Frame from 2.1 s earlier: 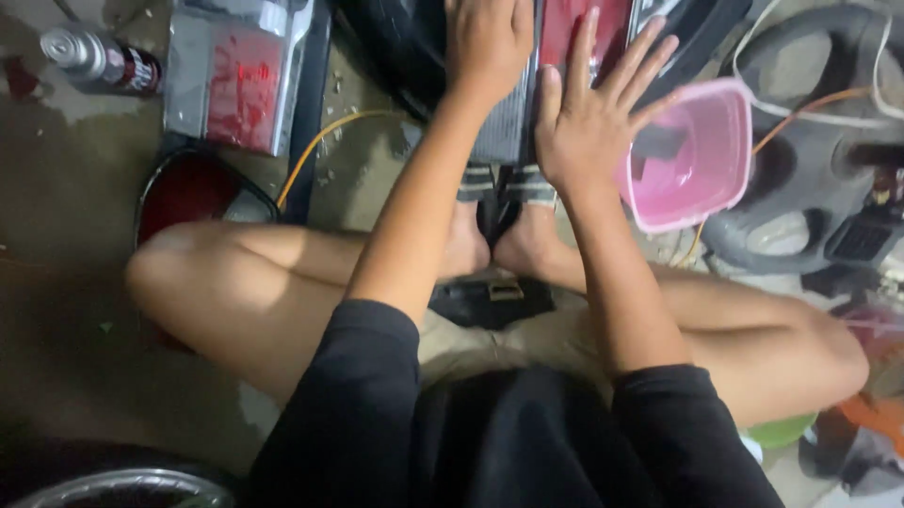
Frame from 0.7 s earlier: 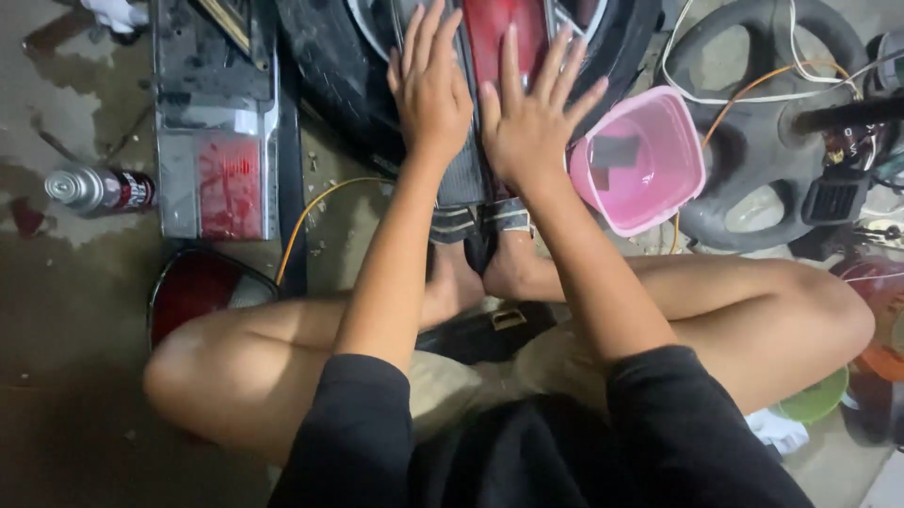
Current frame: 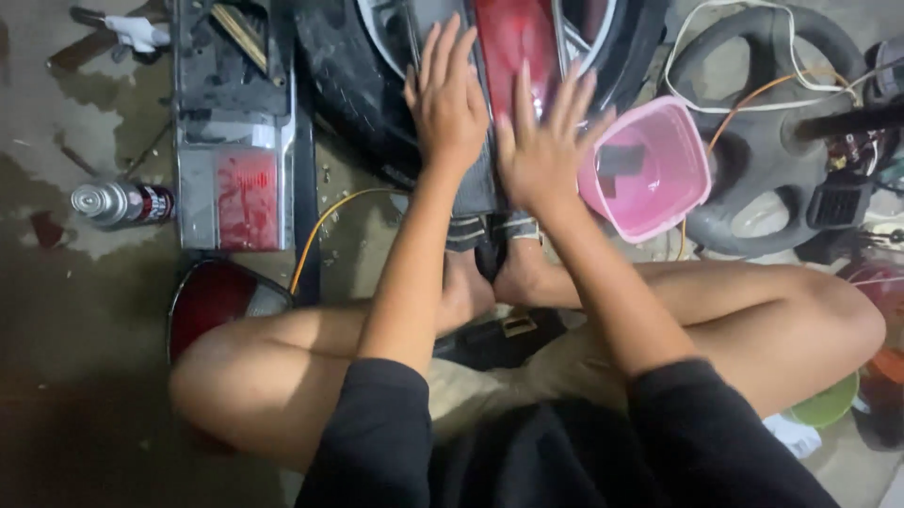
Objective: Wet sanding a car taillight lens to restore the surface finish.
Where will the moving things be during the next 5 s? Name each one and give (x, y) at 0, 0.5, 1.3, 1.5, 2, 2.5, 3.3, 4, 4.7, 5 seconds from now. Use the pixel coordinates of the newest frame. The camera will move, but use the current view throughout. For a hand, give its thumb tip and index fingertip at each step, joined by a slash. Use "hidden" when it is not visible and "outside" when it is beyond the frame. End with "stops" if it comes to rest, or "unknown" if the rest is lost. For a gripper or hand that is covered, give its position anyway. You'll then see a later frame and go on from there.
red and clear rectangular taillight: (494, 85) (485, 87) (488, 82) (483, 80) (480, 81) (477, 80) (482, 80) (484, 89) (559, 109) (508, 105)
left hand: (470, 71)/(471, 32) (488, 80)/(471, 36) (490, 77)/(470, 34) (487, 77)/(468, 33) (483, 80)/(463, 36) (481, 81)/(459, 37) (481, 77)/(463, 35) (464, 82)/(468, 42) (529, 201)/(528, 154) (574, 220)/(570, 161)
right hand: (497, 119)/(526, 67) (496, 103)/(527, 49) (512, 103)/(545, 50) (524, 186)/(551, 139) (529, 161)/(557, 113) (522, 150)/(551, 100) (518, 138)/(545, 86) (502, 143)/(535, 90) (557, 159)/(595, 115) (622, 106)/(605, 90)

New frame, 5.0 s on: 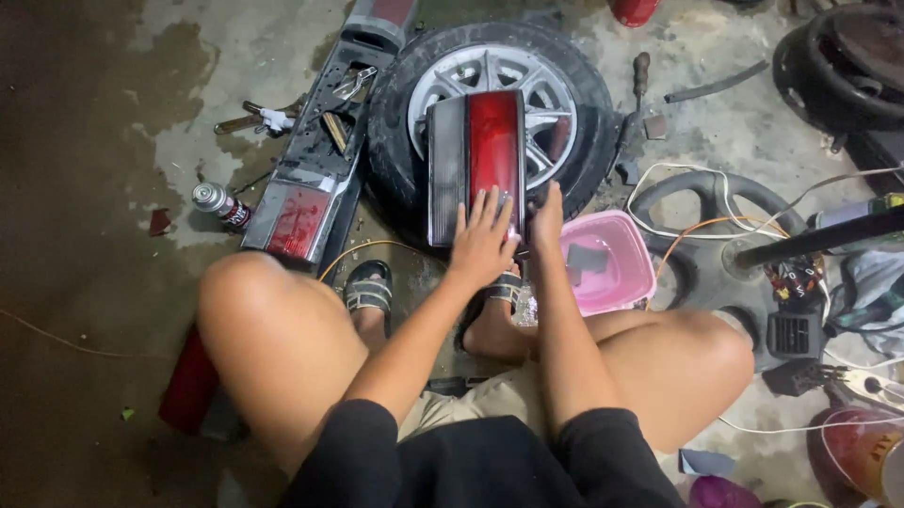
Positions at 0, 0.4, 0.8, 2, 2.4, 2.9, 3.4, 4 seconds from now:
red and clear rectangular taillight: (476, 169) (457, 170) (455, 170) (457, 160) stops
small gray sandpaper piece: (493, 206) (468, 132) (461, 154) (463, 115) (462, 124) (466, 106) (474, 103) (475, 123)
left hand: (515, 239)/(509, 198) (505, 160)/(483, 131) (496, 189)/(476, 151) (498, 151)/(478, 112) (499, 161)/(478, 118) (500, 141)/(481, 103) (510, 140)/(488, 101) (506, 163)/(491, 121)
right hand: (555, 178)/(551, 175) (505, 198)/(500, 193) (500, 191)/(502, 185) (501, 164)/(490, 180) (499, 168)/(488, 180) stops

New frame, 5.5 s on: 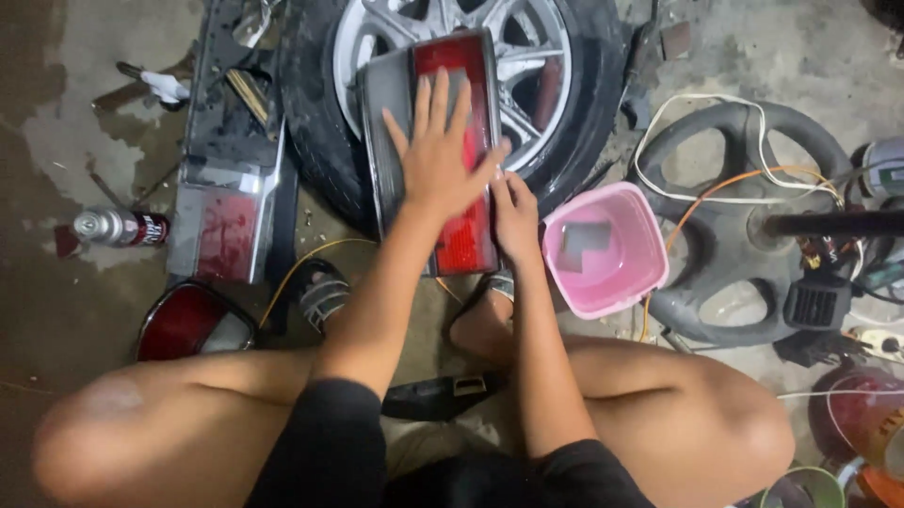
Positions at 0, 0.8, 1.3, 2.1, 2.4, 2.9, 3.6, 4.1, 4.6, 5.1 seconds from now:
small gray sandpaper piece: (445, 93) (446, 103) (450, 102) (447, 137) (453, 109) (457, 164) (460, 148) (457, 205) (457, 245) (459, 191)
left hand: (506, 146)/(465, 83) (512, 162)/(464, 95) (501, 162)/(469, 95) (495, 194)/(468, 130) (504, 169)/(478, 102) (507, 219)/(478, 159) (506, 197)/(478, 138) (512, 260)/(481, 199) (501, 299)/(476, 240) (513, 241)/(478, 181)
right hand: (497, 180)/(488, 188) (502, 181)/(494, 180) (502, 174)/(491, 187) (500, 178)/(490, 189) (504, 178)/(494, 187) (501, 182)/(491, 187) (509, 169)/(496, 164) (501, 156)/(492, 160) stops

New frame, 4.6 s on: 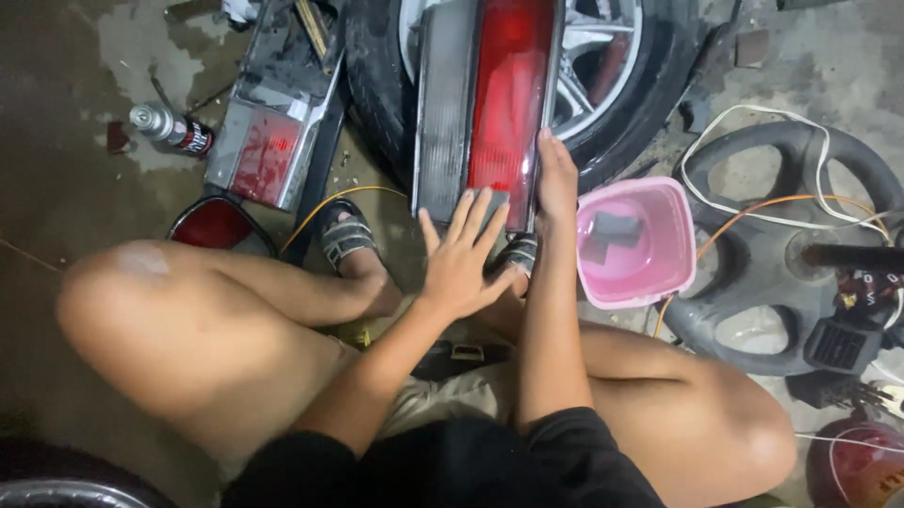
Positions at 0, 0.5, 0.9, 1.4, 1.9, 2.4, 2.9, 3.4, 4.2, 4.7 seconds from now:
small gray sandpaper piece: (486, 209) (498, 155) (498, 157) (493, 205) (490, 178) (496, 135) (501, 107) (500, 92) (506, 83) (516, 67)
left hand: (518, 271)/(506, 207) (541, 216)/(519, 149) (541, 223)/(518, 153) (531, 276)/(515, 206) (531, 245)/(515, 177) (541, 199)/(518, 132) (545, 172)/(521, 104) (542, 164)/(516, 88) (546, 151)/(527, 79) (553, 139)/(534, 64)

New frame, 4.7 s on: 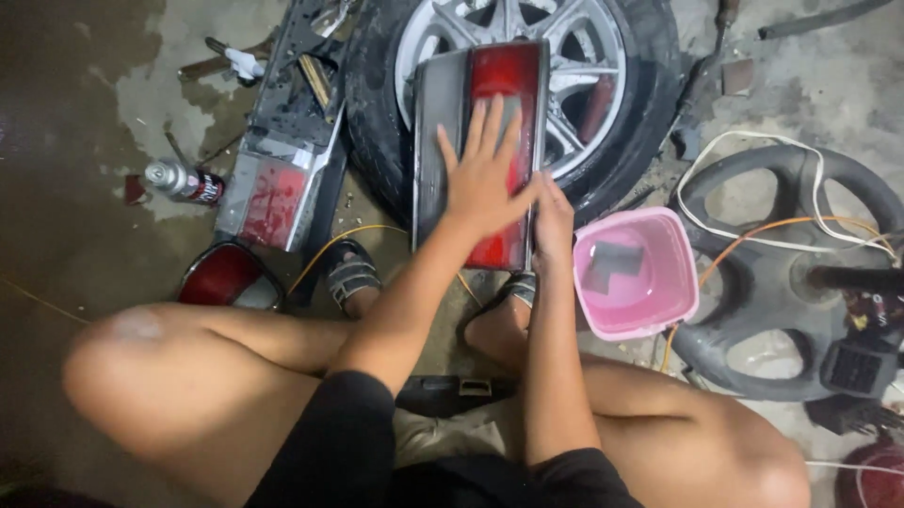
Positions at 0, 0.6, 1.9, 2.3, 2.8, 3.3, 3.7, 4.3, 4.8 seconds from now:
small gray sandpaper piece: (499, 114) (490, 178) (493, 159) (512, 122) (511, 130) (511, 116) (509, 116) (517, 93) (512, 128)
left hand: (539, 179)/(515, 110) (536, 241)/(511, 176) (534, 224)/(514, 158) (545, 188)/(528, 122) (538, 195)/(529, 128) (539, 170)/(533, 114) (540, 170)/(533, 115) (560, 147)/(535, 87) (540, 185)/(534, 126)
right hand: (539, 182)/(540, 173) (539, 174)/(530, 182) (541, 182)/(532, 184) (540, 187)/(530, 182) (534, 195)/(528, 185) stops

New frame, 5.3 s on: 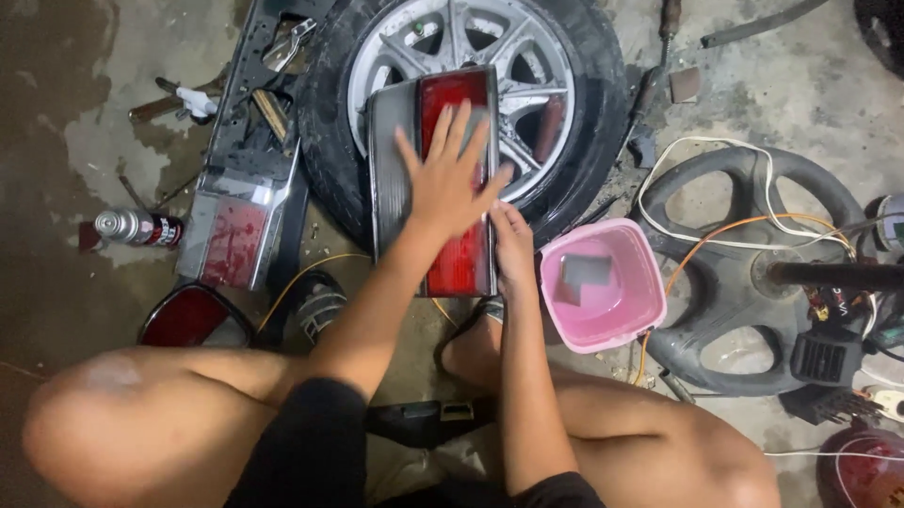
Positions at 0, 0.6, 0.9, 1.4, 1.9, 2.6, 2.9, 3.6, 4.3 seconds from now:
red and clear rectangular taillight: (434, 183) (431, 187) (435, 186) (444, 190) (443, 182) (438, 181) (439, 179) (442, 177) (442, 165)
small gray sandpaper piece: (468, 124) (462, 122) (472, 105) (477, 117) (479, 154) (472, 170) (473, 189) (470, 204) (468, 140)
left hand: (507, 167)/(488, 118) (506, 170)/(484, 118) (511, 146)/(491, 100) (515, 164)/(497, 113) (514, 213)/(502, 155) (525, 217)/(501, 165) (516, 240)/(498, 181) (516, 258)/(492, 197) (511, 186)/(485, 131)
right hand: (497, 206)/(489, 207) (492, 205)/(484, 210) (496, 205)/(489, 210) (498, 207)/(490, 212) (501, 205)/(496, 210) (535, 193)/(499, 199) (543, 198)/(496, 199) (543, 195)/(498, 196) (543, 190)/(500, 186)

